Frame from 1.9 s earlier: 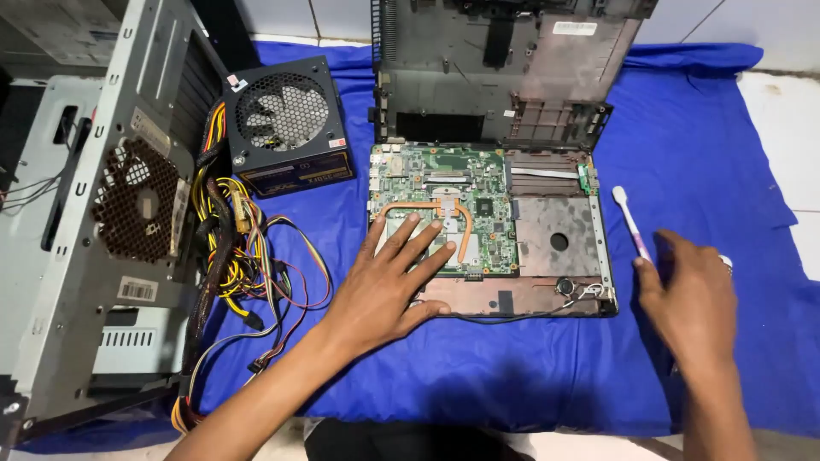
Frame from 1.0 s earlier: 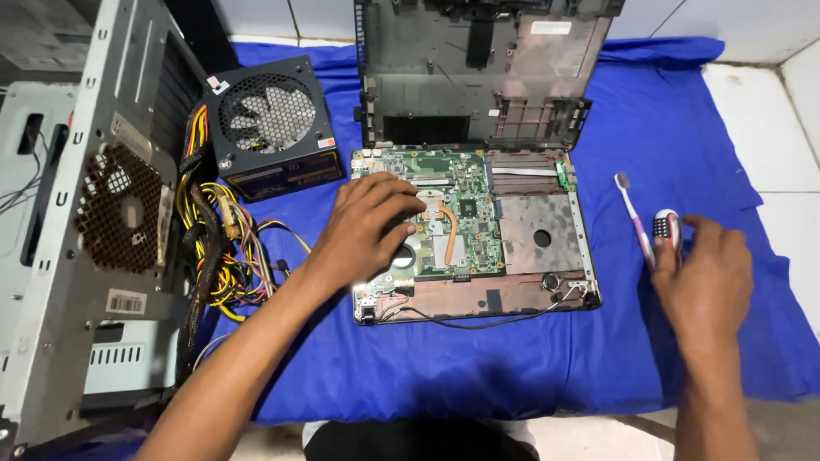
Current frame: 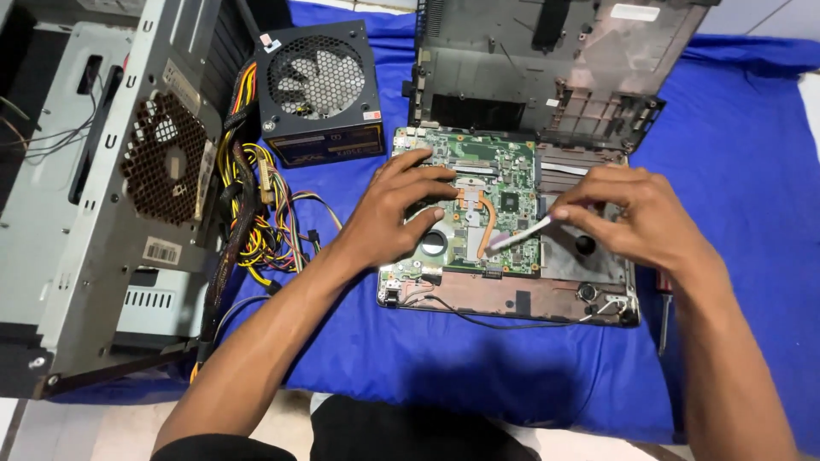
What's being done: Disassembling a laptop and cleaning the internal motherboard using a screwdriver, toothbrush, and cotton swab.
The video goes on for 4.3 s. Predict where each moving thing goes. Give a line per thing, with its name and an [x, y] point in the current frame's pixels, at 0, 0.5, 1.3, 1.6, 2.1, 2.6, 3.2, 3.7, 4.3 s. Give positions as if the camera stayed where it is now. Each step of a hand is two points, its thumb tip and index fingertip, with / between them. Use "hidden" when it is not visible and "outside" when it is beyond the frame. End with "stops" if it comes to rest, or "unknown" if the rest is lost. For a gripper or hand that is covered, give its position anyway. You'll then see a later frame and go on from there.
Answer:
purple and white toothbrush: [543, 223] [550, 232] [546, 251] [552, 238] [571, 204] [596, 182] [619, 162] [549, 231] [549, 231]
screwdriver with stars-and-stripes handle: [665, 282] [665, 282] [665, 282] [665, 282] [665, 282] [665, 282] [665, 282] [670, 281] [660, 142]
right hand: [557, 216]/[559, 212] [559, 230]/[580, 232] [542, 229]/[560, 233] [556, 218]/[571, 225] [579, 201]/[595, 200] [603, 178]/[618, 180] [640, 169]/[639, 166] [654, 217]/[688, 230] [726, 104]/[768, 51]

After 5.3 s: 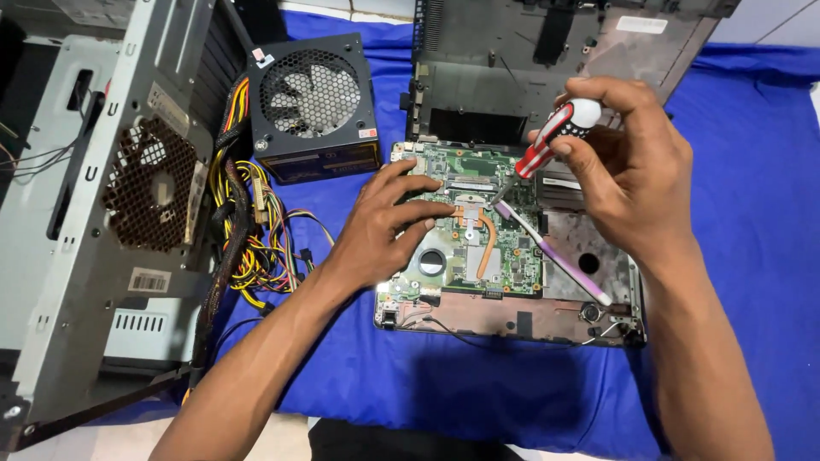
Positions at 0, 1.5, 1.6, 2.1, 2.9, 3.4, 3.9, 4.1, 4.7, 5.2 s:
screwdriver with stars-and-stripes handle: [537, 156] [532, 161] [531, 162] [528, 166] [522, 174] [521, 170] [519, 166] [519, 172] [519, 169] [519, 165]
right hand: [553, 141]/[578, 90] [548, 146]/[569, 100] [547, 149]/[564, 104] [551, 149]/[565, 102] [526, 163]/[548, 127] [522, 148]/[552, 102] [551, 147]/[552, 89] [521, 150]/[544, 112] [520, 148]/[546, 96] [553, 143]/[543, 89]

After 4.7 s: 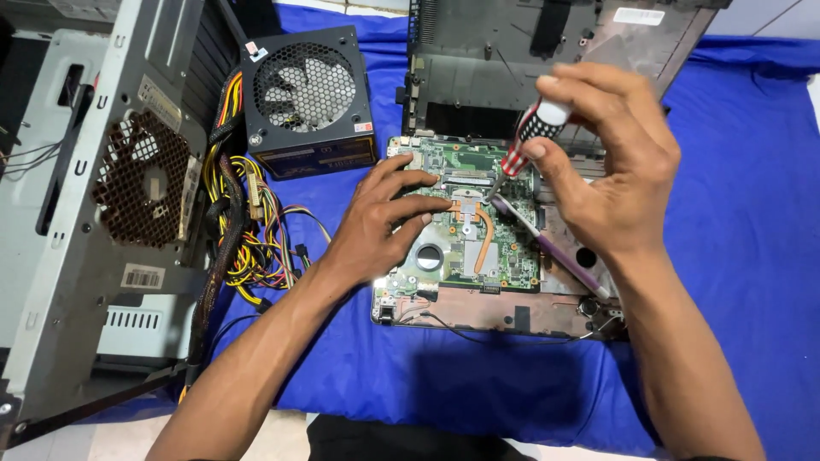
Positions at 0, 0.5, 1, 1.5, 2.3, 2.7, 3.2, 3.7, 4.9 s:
screwdriver with stars-and-stripes handle: [518, 158] [517, 154] [519, 159] [514, 156] [513, 161] [516, 160] [530, 144] [517, 189] [495, 211]
left hand: [424, 223]/[446, 209] [424, 224]/[445, 210] [425, 222]/[467, 191] [431, 218]/[466, 188] [437, 221]/[469, 186] [434, 222]/[470, 186] [421, 229]/[467, 192] [424, 234]/[466, 220] [428, 233]/[464, 221]
right hand: [518, 138]/[545, 85] [552, 133]/[542, 77] [522, 136]/[536, 96] [558, 130]/[533, 79] [512, 145]/[522, 105] [524, 146]/[520, 92] [538, 147]/[573, 64] [523, 199]/[571, 120] [507, 211]/[505, 166]

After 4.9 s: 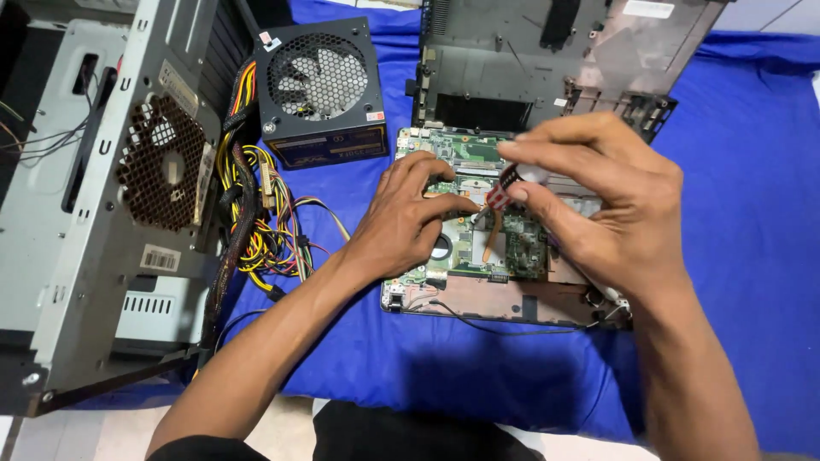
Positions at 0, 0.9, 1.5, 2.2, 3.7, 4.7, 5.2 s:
screwdriver with stars-and-stripes handle: [502, 193] [490, 185] [486, 184] [493, 185] [496, 176] [493, 189] [493, 189]
right hand: [514, 194]/[513, 148] [499, 178]/[497, 125] [488, 187]/[493, 131] [491, 168]/[511, 123] [515, 159]/[509, 113] [490, 186]/[501, 137] [511, 184]/[506, 133]

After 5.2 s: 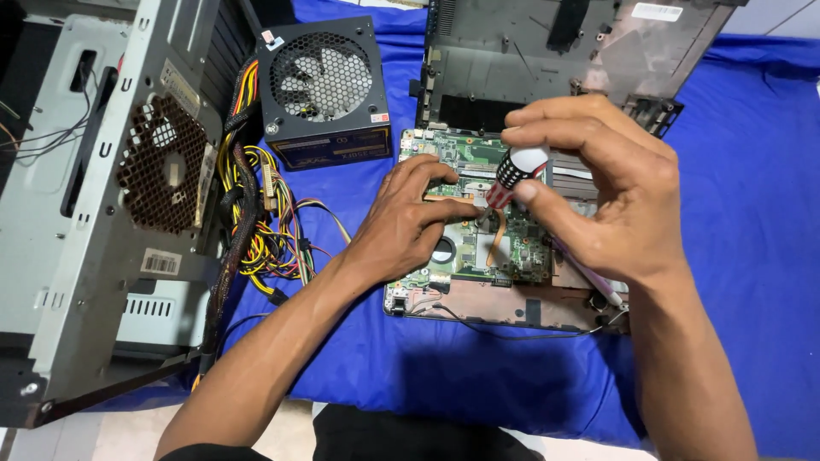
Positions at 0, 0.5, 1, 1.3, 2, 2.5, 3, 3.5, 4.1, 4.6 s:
screwdriver with stars-and-stripes handle: [501, 193] [502, 192] [500, 193] [506, 192] [565, 210] [554, 234] [556, 236] [555, 248] [551, 249] [555, 230]
left hand: [438, 222]/[473, 214] [439, 223]/[474, 215] [438, 224]/[474, 213] [437, 223]/[476, 214] [435, 225]/[474, 213] [439, 224]/[475, 213] [438, 226]/[475, 215] [439, 222]/[476, 213] [478, 232]/[509, 187] [557, 256]/[551, 211]
right hand: [519, 189]/[515, 137] [525, 176]/[521, 116] [490, 194]/[504, 140] [500, 185]/[506, 130] [571, 219]/[646, 154] [555, 247]/[616, 184] [559, 249]/[621, 185] [569, 257]/[621, 222] [578, 256]/[577, 207] [573, 239]/[603, 175]

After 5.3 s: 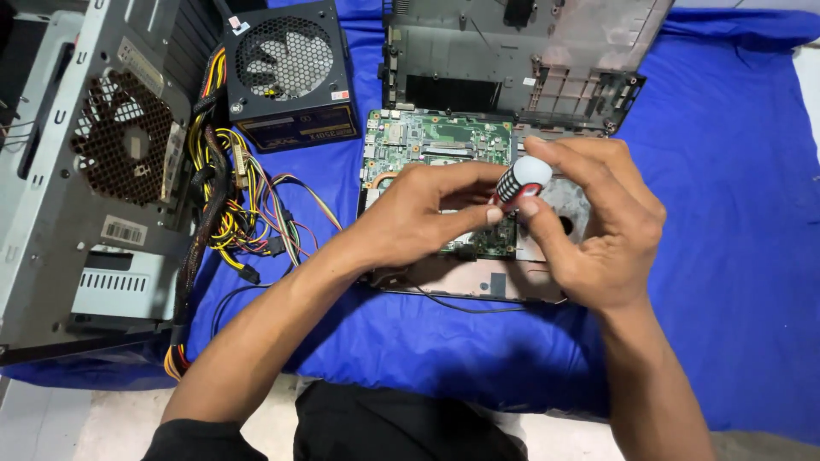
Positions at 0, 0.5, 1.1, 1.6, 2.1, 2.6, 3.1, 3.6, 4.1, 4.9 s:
screwdriver with stars-and-stripes handle: [507, 196] [501, 202] [491, 196] [486, 206] [499, 204] [485, 207] [490, 209] [494, 213] [488, 211] [503, 148]
left hand: [491, 219]/[516, 178] [503, 233]/[496, 191] [474, 216]/[483, 166] [410, 212]/[416, 183] [413, 213]/[419, 182] [412, 214]/[419, 182] [412, 213]/[419, 181] [412, 213]/[419, 182] [413, 212]/[418, 182] [398, 186]/[404, 167]
right hand: [524, 200]/[533, 147] [484, 225]/[509, 143] [512, 195]/[490, 138] [517, 211]/[520, 159] [532, 194]/[553, 133] [496, 214]/[526, 161] [532, 212]/[532, 156] [509, 211]/[536, 152] [497, 218]/[524, 152] [511, 145]/[565, 70]

